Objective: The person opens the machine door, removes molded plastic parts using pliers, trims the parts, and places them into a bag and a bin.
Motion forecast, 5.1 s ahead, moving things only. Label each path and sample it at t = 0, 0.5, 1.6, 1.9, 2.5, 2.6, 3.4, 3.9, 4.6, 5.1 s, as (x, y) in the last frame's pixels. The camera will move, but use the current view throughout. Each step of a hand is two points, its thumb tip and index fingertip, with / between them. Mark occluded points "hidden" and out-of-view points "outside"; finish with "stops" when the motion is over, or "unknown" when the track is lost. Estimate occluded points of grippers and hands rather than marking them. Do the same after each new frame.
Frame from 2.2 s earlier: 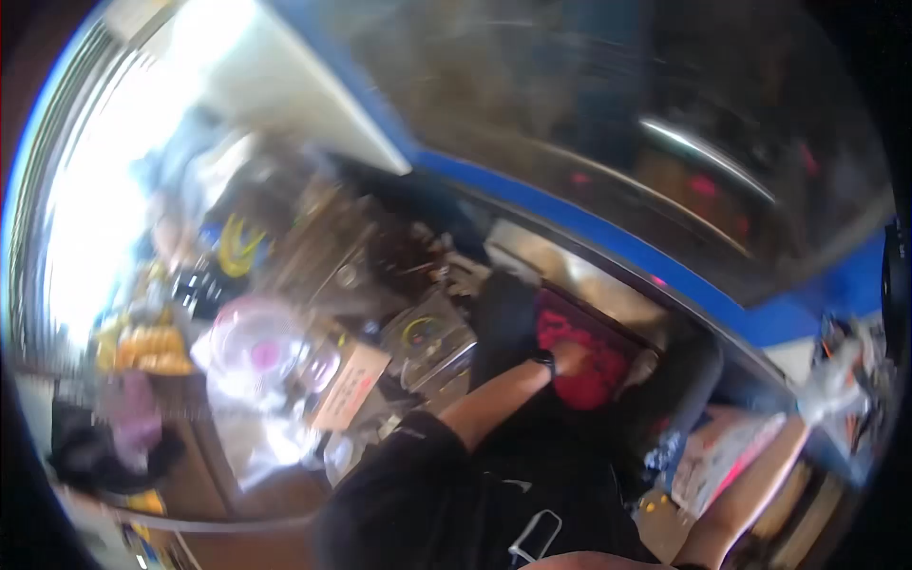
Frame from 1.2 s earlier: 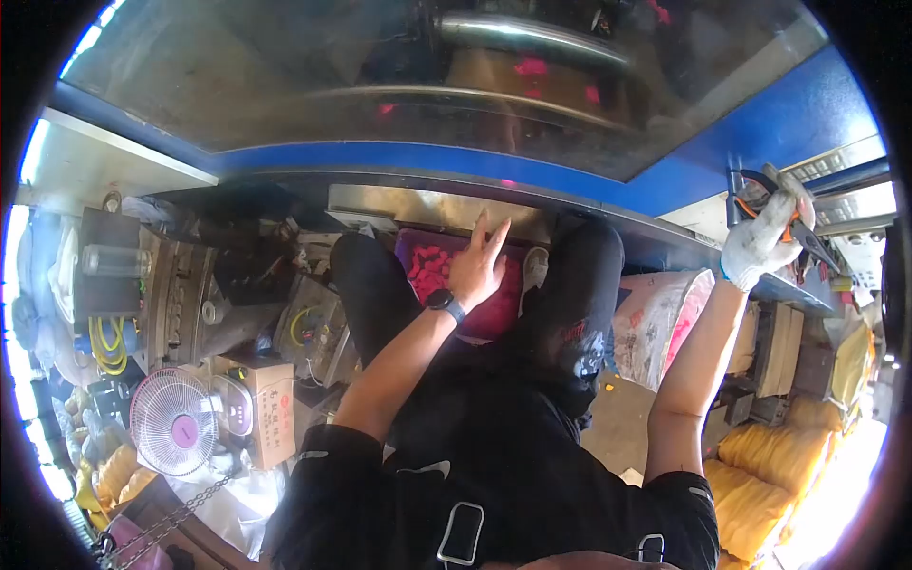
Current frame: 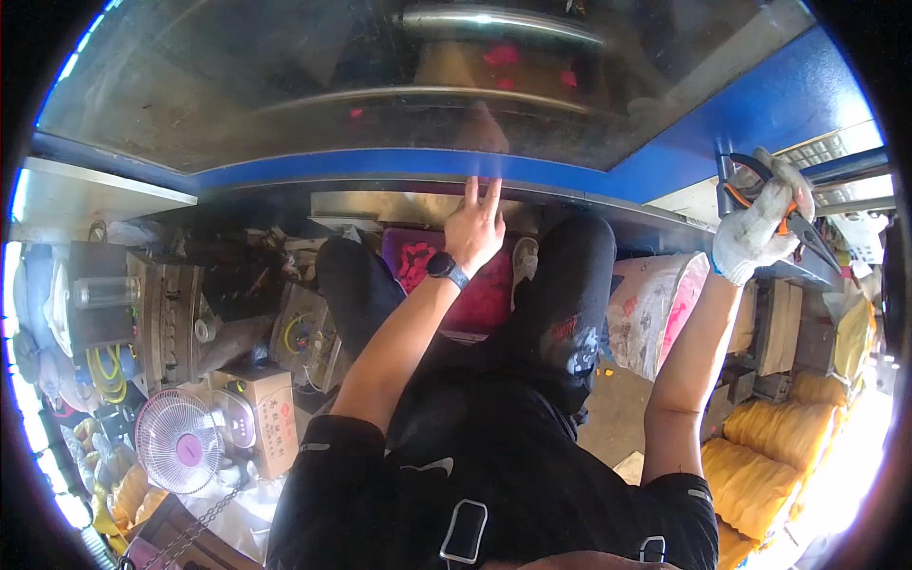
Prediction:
blue sliding machine door with window: (449, 60) (449, 60) (449, 60) outside outside (201, 3) (126, 22) (145, 30) (163, 32) (163, 21)
orange and black pliers: (784, 217) (782, 214) (777, 214) (740, 191) (592, 177) (580, 179) outside outside stops
left hand: (498, 217)/(497, 172) (491, 236)/(484, 186) (470, 266)/(464, 239) (467, 263)/(459, 235) (429, 235)/(397, 190) (417, 223)/(378, 174) (337, 137)/(307, 115) (347, 127)/(285, 101) (341, 127)/(300, 95) (341, 122)/(304, 86)
right hand: (769, 177)/(787, 175) (779, 179)/(785, 171) (773, 178)/(782, 167) (711, 159)/(731, 147) (611, 147)/(590, 124) (593, 147)/(567, 140) outside outside outside outside

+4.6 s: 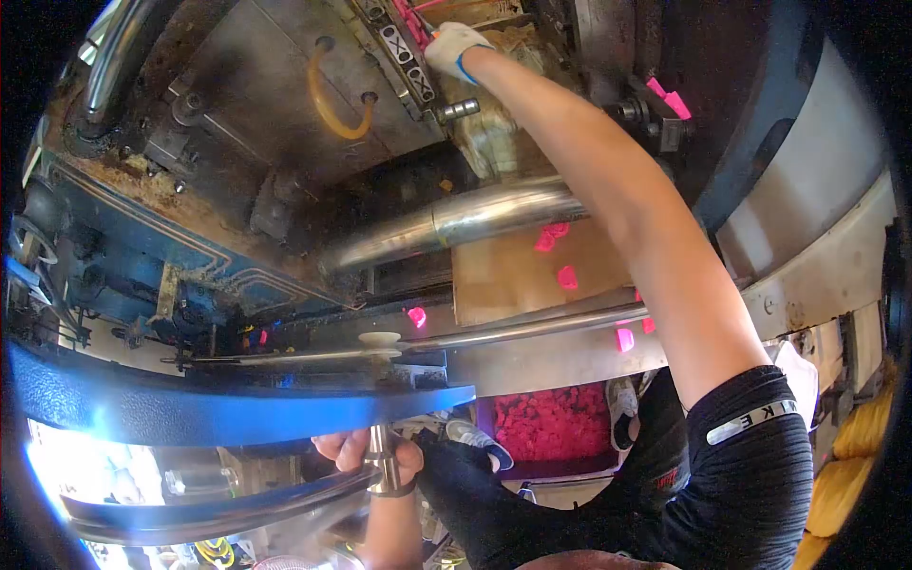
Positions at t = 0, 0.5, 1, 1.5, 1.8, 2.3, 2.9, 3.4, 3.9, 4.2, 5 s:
blue sliding machine door with window: (178, 420) (171, 409) (170, 419) (187, 431) (184, 430) (187, 445) (180, 440) (154, 386) (133, 360) (143, 364) (120, 332)
orange and black pliers: (429, 30) (435, 34) (443, 10) (454, 11) outside (449, 13) (471, 31) (481, 45) (452, 42) (441, 40) (480, 105)
pink plastic runner with molded parts: (412, 17) (415, 18) (404, 0) (433, 22) (438, 23) (446, 26) (456, 29) hidden hidden hidden hidden
left hand: (416, 452)/(360, 427) (414, 456)/(361, 425) (414, 454)/(358, 430) (393, 449)/(356, 428) (398, 447)/(362, 426) (394, 448)/(359, 426) (370, 454)/(347, 421) (412, 457)/(361, 427) (411, 454)/(367, 428) (411, 454)/(360, 422) (403, 443)/(363, 424)
right hand: (433, 44)/(435, 47) (435, 60)/(452, 54) (415, 18)/(436, 22) (435, 8)/(459, 11) outside outside (451, 36)/(461, 40) (462, 56)/(471, 65) (433, 56)/(438, 54) (422, 51)/(427, 54) (443, 111)/(442, 118)

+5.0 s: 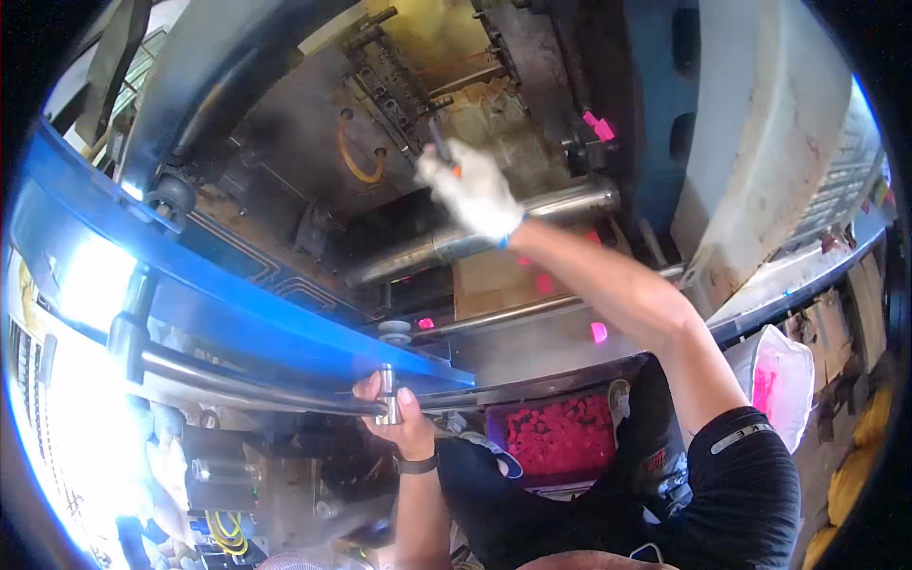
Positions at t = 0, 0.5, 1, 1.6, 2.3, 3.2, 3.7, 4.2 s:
blue sliding machine door with window: (178, 321) (170, 279) (273, 223) (372, 209) (413, 218) (418, 236) stops
orange and black pliers: (447, 157) (427, 402) (574, 449) (724, 379) (751, 351) (756, 354) stops
left hand: (405, 391)/(377, 379) (460, 396)/(416, 369) (527, 425)/(539, 396) (588, 431)/(589, 412) (557, 448)/(553, 440) (572, 459)/(569, 453) stops
right hand: (424, 163)/(426, 167) (417, 419)/(412, 383) (548, 451)/(562, 436) (717, 361)/(715, 347) (746, 331)/(748, 320) stops

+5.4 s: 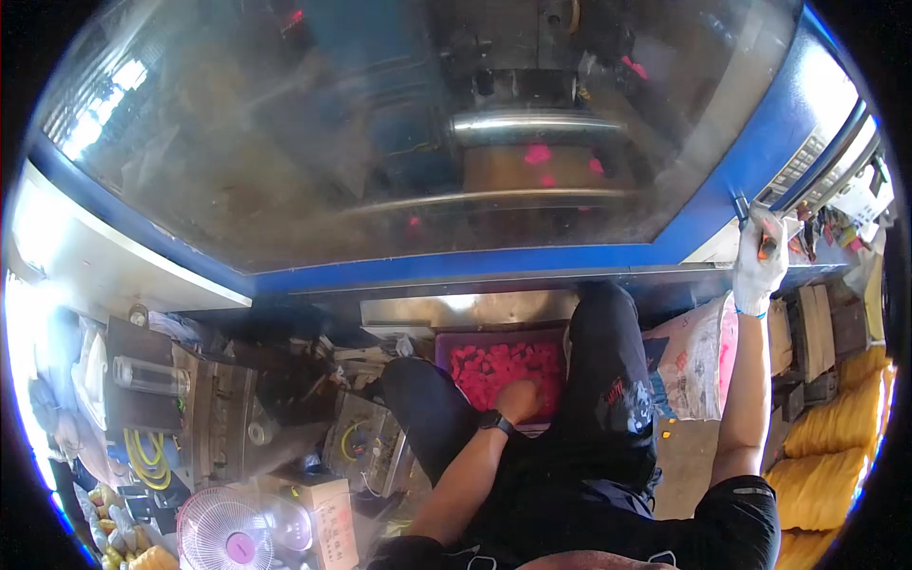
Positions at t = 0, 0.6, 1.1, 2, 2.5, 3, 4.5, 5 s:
blue sliding machine door with window: (442, 121) (442, 121) (442, 121) (442, 121) (442, 121) (402, 101) (223, 130) (241, 122)
orange and black pliers: (765, 245) (767, 242) (766, 246) (766, 247) (761, 247) (722, 251) (420, 274) (583, 173)
left hand: (543, 394)/(537, 387) (546, 392)/(539, 387) (557, 385)/(550, 376) stops
right hand: (755, 223)/(757, 215) (754, 223)/(757, 214) (753, 224)/(760, 216) (752, 224)/(756, 215) (747, 222)/(751, 215) (698, 223)/(716, 220) (418, 249)/(407, 245) (552, 172)/(553, 157)

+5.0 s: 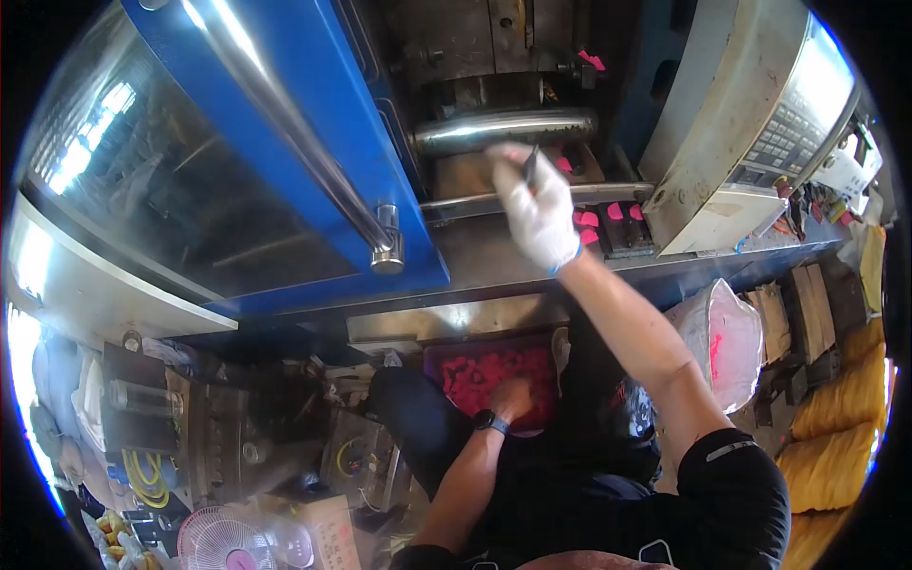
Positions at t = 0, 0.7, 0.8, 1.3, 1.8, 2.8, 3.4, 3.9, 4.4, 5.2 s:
orange and black pliers: (530, 171) (518, 141) (519, 140) (534, 127) (539, 129) (527, 131) (531, 128) (532, 128) (529, 130) (504, 95)
left hand: (539, 390)/(532, 382) (539, 390)/(533, 383) (539, 390)/(533, 382) (540, 390)/(533, 382) (541, 391)/(534, 382) (542, 388)/(533, 384) (535, 352)/(531, 347) (516, 270)/(514, 267) (518, 251)/(515, 250) (521, 243)/(514, 245)
right hand: (496, 174)/(498, 159) (505, 148)/(509, 145) (505, 147)/(508, 144) (515, 136)/(511, 135) (516, 138)/(515, 137) (511, 145)/(508, 148) (515, 146)/(509, 144) (517, 144)/(512, 153) (517, 142)/(513, 142) (500, 105)/(498, 106)

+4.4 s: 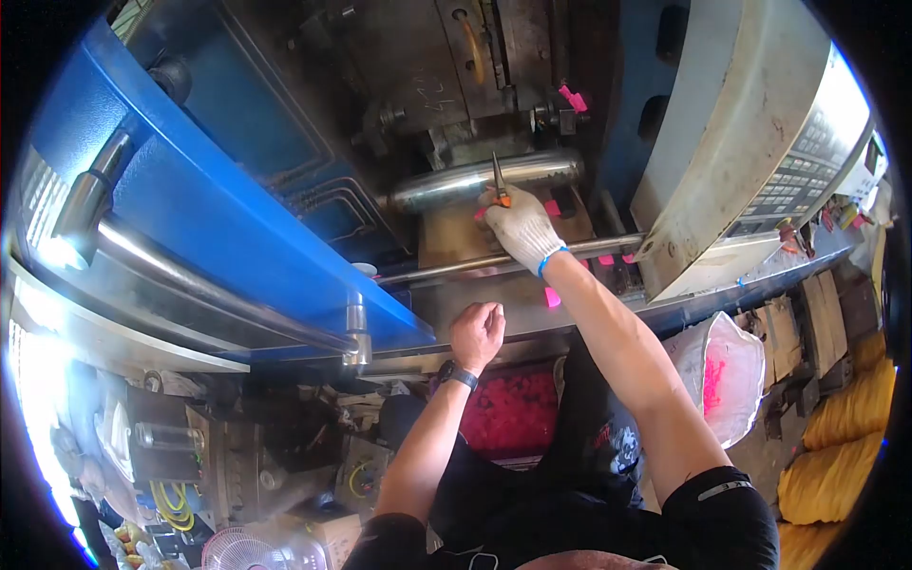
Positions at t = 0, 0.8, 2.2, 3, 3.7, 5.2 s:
orange and black pliers: (502, 194) (476, 152) (406, 55) (444, 66) (417, 55) hidden
pink plastic runner with molded parts: hidden (381, 32) (391, 36) (439, 49) (414, 37) hidden
right hand: (488, 210)/(485, 208) (472, 166)/(471, 163) (405, 65)/(410, 65) (437, 77)/(438, 81) (398, 62)/(400, 65) (384, 4)/(383, 6)

